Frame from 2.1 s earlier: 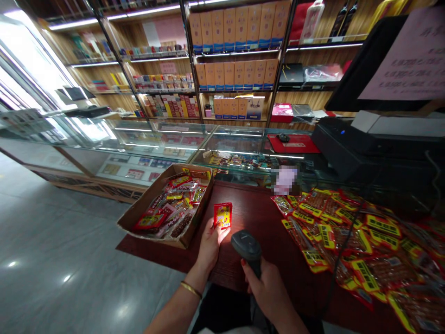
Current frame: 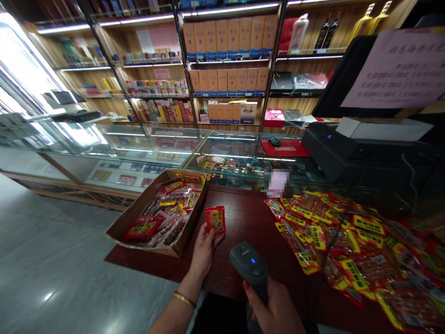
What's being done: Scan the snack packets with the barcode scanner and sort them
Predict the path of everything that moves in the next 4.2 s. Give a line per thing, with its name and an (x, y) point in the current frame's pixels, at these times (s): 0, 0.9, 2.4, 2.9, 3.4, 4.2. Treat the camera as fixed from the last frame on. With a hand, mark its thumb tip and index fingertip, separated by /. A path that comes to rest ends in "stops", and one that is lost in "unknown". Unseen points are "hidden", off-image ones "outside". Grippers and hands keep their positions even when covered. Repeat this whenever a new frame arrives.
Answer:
black barcode scanner: (250, 265) (243, 255) (303, 269) (292, 264) stops
left hand: (215, 228)/(213, 223) (216, 229)/(216, 223) (349, 203)/(349, 203) (184, 206)/(182, 195) (168, 225)/(173, 213) (220, 229)/(221, 223)
right hand: (246, 280)/(243, 288) (238, 268)/(236, 280) (299, 279)/(286, 271) (286, 275)/(277, 271) stops

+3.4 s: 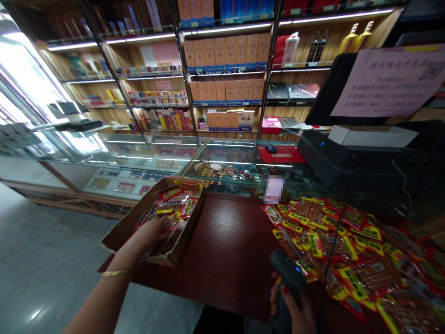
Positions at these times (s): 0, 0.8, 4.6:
left hand: (165, 234)/(170, 221) (216, 237)/(217, 231) (163, 203)/(164, 200)

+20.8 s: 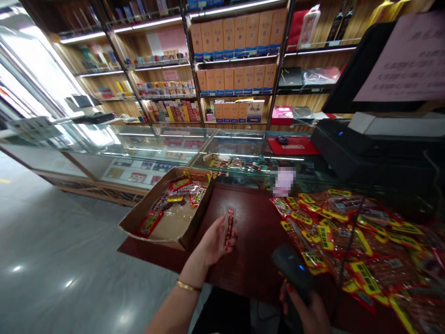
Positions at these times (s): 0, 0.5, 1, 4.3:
black barcode scanner: (293, 269) (284, 279) (275, 290) hidden
left hand: (230, 218)/(237, 223) (233, 223)/(236, 219) (236, 225)/(239, 223) (253, 210)/(252, 204)

